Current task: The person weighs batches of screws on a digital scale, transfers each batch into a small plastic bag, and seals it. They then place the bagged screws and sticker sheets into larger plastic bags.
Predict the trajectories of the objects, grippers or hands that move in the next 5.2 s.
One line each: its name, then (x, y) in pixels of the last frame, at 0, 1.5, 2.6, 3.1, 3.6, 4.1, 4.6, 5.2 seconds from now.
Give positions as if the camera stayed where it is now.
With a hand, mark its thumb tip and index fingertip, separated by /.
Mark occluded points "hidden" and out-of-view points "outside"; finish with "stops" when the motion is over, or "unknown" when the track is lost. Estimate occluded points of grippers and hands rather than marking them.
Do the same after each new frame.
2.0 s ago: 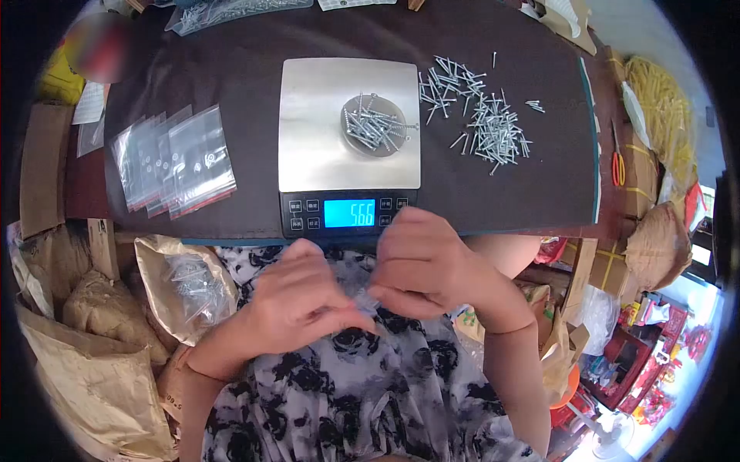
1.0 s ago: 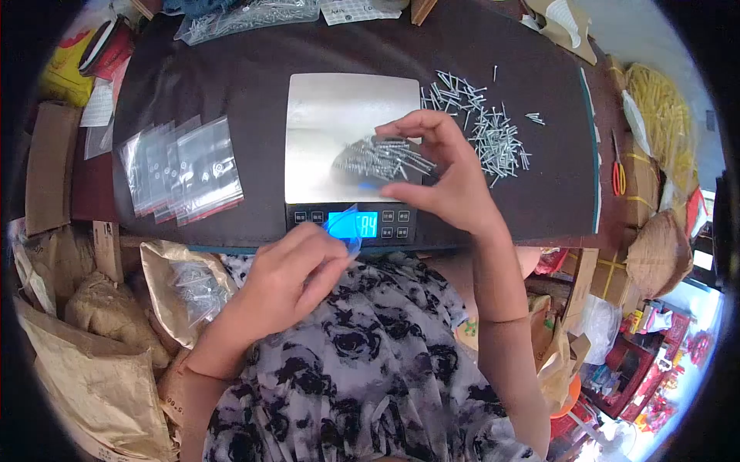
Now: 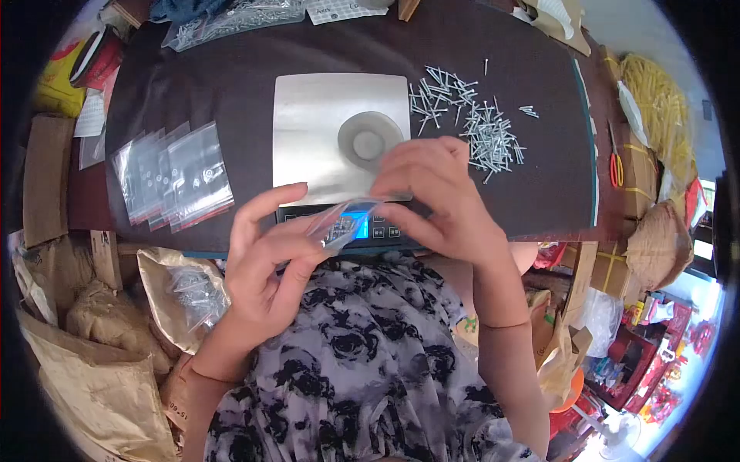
small clear zip bag: (345, 225) (211, 306) hidden hidden hidden hidden hidden hidden
small clear zip bag: (200, 172) (200, 172) (200, 172) (200, 172) (200, 172) (200, 172) (210, 173) (228, 178)
batch of silver screws: (490, 136) (490, 136) (505, 102) (386, 113) (365, 152) stops
left hand: (318, 250)/(316, 246) (197, 298)/(198, 288) (302, 215)/(290, 173) (396, 171)/(366, 71) (387, 184)/(383, 84) (214, 207)/(211, 185) (211, 214)/(211, 200) (230, 220)/(234, 211)
right hand: (385, 217)/(386, 188) (477, 182)/(509, 131) (513, 75)/(497, 71) (401, 85)/(383, 88) (399, 124)/(389, 118) (512, 149)/(512, 146) (441, 157)/(433, 150) (366, 154)/(372, 138)

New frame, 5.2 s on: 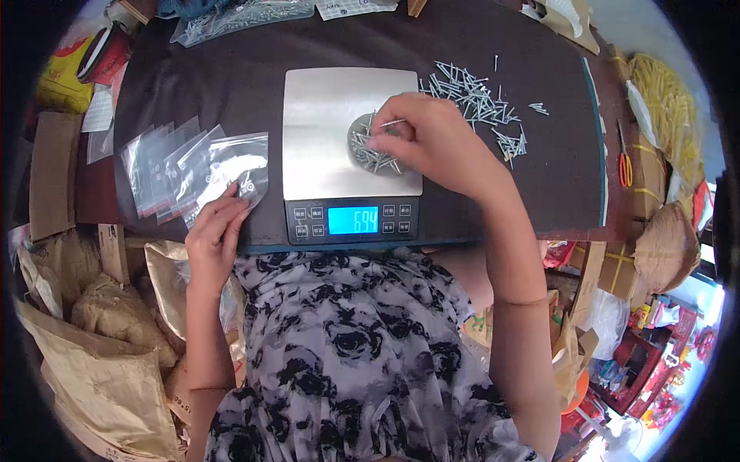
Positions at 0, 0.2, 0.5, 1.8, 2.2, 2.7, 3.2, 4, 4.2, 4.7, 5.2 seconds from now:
small translucent plastic cup: (377, 143) (377, 143) (377, 143) (377, 143) (377, 143) (377, 143) (377, 143) (388, 172) (378, 178) (385, 155) (392, 146)
small clear zip bag: (237, 171) (231, 165) (206, 173) (312, 266) (315, 267) (343, 304) (275, 229) (337, 227) (349, 225) (344, 192) (361, 174)
batch of silver screws: (373, 150) (373, 150) (373, 150) (373, 150) (373, 150) (373, 150) (373, 150) (396, 169) (363, 187) (367, 168) (366, 164)
left hand: (239, 213)/(243, 204) (229, 211)/(236, 194) (187, 209)/(194, 184) (317, 295)/(312, 254) (321, 296)/(315, 255) (344, 305)/(332, 285) (267, 270)/(256, 272) (337, 261)/(332, 249) (336, 247)/(333, 237) (343, 212)/(345, 201) (365, 198)/(371, 185)
right hand: (376, 148)/(383, 132) (393, 124)/(399, 118) (466, 104)/(468, 94) (390, 123)/(391, 121) (377, 113)/(380, 108) (345, 284)/(350, 277) (474, 121)/(482, 103) (395, 219)/(379, 135) (381, 213)/(342, 159) (395, 179)/(358, 142) (407, 178)/(360, 129)

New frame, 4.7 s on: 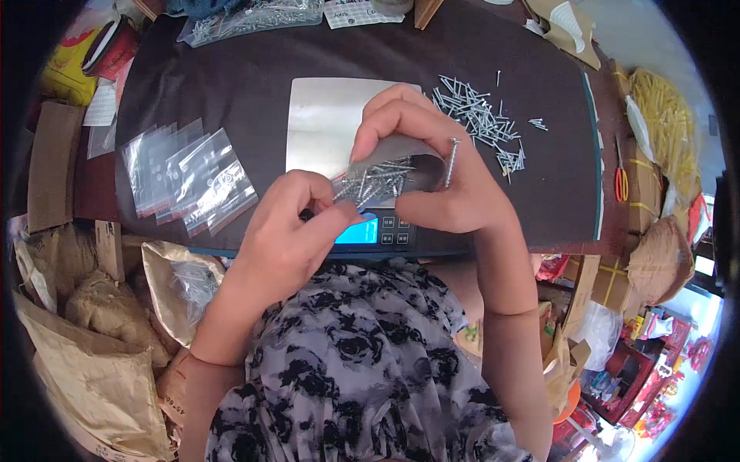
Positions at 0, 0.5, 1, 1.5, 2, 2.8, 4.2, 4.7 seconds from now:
small translucent plastic cup: (391, 171) (399, 164) (396, 136) (391, 91) (371, 131) stops
small clear zip bag: (349, 206) (366, 189) (370, 172) (342, 181) (337, 216) (333, 261) (302, 140) (302, 140)
batch of silver screws: (372, 182) (371, 178) (370, 174) (348, 178) (336, 234) hidden (314, 169) (314, 169)
batch of silver screws: hidden hidden hidden hidden (470, 109) (470, 109) (495, 125) (479, 132)
left hand: (346, 224)/(349, 213) (368, 212)/(375, 200) (363, 216)/(379, 197) (327, 207)/(327, 205) (327, 255)/(308, 223) (302, 274)/(281, 271) (234, 167)/(212, 138) (232, 166)/(210, 135)
right hand: (399, 194)/(366, 158) (412, 195)/(369, 147) (412, 134)/(387, 100) (397, 125)/(407, 70) (377, 229)/(380, 208) (367, 286)/(403, 274) (479, 135)/(495, 104) (478, 143)/(477, 117)

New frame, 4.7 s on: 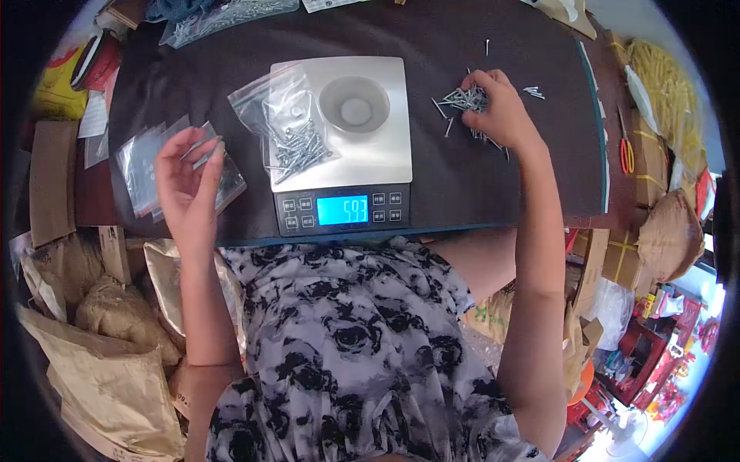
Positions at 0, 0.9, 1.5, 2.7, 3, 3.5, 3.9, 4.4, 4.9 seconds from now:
small translucent plastic cup: (354, 105) (354, 105) (354, 105) (354, 105) (354, 105) (354, 105) (354, 105) (354, 105) (358, 192)
small clear zip bag: (283, 124) (196, 296) (203, 302) hidden hidden hidden hidden hidden hidden
small clear zip bag: (216, 173) (216, 173) (216, 173) (219, 162) (226, 204) (348, 346) (357, 338) (323, 252) (337, 213)
batch of silver screws: (468, 100) (477, 99) (464, 66) (342, 105) (342, 105) (342, 105) (342, 105) (342, 105) (343, 209)
left hand: (215, 156)/(192, 129) (168, 300)/(161, 296) (203, 242)/(197, 229) (207, 198)/(211, 186) (202, 213)/(204, 204) (346, 352)/(340, 332) (343, 348)/(336, 339) (309, 265)/(302, 261) (331, 231)/(342, 217)
right hand: (470, 113)/(467, 87) (476, 113)/(474, 91) (469, 82)/(460, 65) (467, 90)/(452, 93) (368, 99)/(365, 81) (356, 338)/(367, 320) (371, 336)/(381, 322) (349, 136)/(369, 68) (364, 220)/(319, 182)

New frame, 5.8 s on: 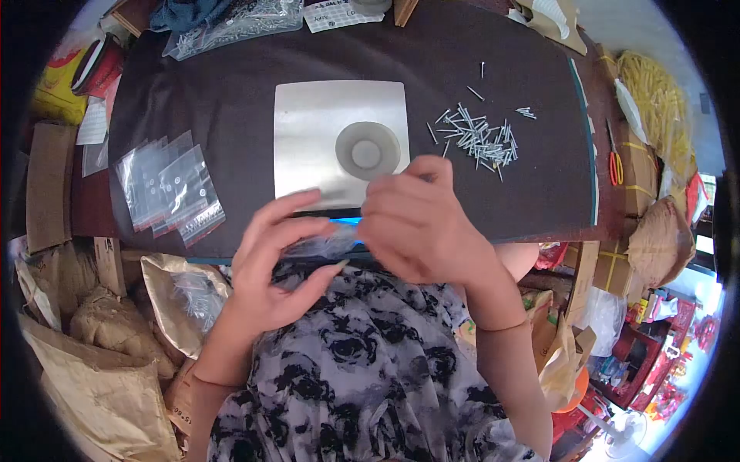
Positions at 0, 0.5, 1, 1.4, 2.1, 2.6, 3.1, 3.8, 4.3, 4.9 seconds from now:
small clear zip bag: (324, 240) (345, 262) (222, 303) (202, 303) (213, 313) (213, 313) hidden hidden hidden hidden
small clear zip bag: (191, 195) (191, 195) (191, 195) (191, 195) (191, 195) (191, 195) (191, 195) (191, 195) (191, 191) (219, 189)
batch of silver screws: (486, 140) (486, 140) (486, 140) (491, 141) (481, 129) (519, 122) (438, 109) (369, 149) stops
left hand: (328, 253)/(324, 239) (320, 277)/(320, 271) (191, 316)/(185, 311) (183, 314)/(181, 312) (192, 295)/(184, 278) (205, 293)/(198, 270) (365, 183)/(336, 103) (325, 189)/(286, 115) (197, 233)/(198, 214) (230, 236)/(231, 215)
right hand: (368, 239)/(369, 234) (365, 285)/(388, 274) (427, 140)/(438, 114) (489, 132)/(501, 120) (472, 129)/(480, 119) (527, 98)/(509, 94) (451, 77)/(431, 82) (489, 116)/(457, 116) (531, 156)/(530, 153) (472, 108)/(459, 112)

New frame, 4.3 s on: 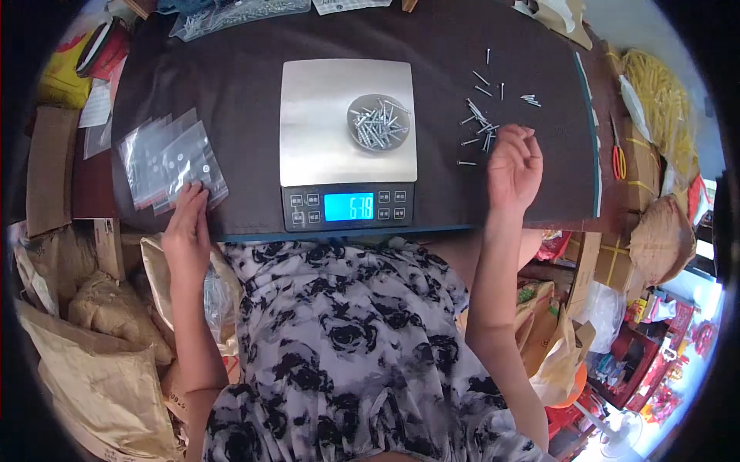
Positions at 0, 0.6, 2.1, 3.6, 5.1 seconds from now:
small clear zip bag: (194, 167) (222, 163) (186, 182) (272, 208) (345, 232)
left hand: (198, 209)/(200, 190) (232, 210)/(234, 189) (168, 207)/(173, 182) (273, 260)/(254, 257) (354, 254)/(353, 228)
right hand: (536, 139)/(535, 135) (479, 87)/(466, 89) (474, 116)/(477, 107) (426, 160)/(430, 141) (391, 238)/(397, 230)

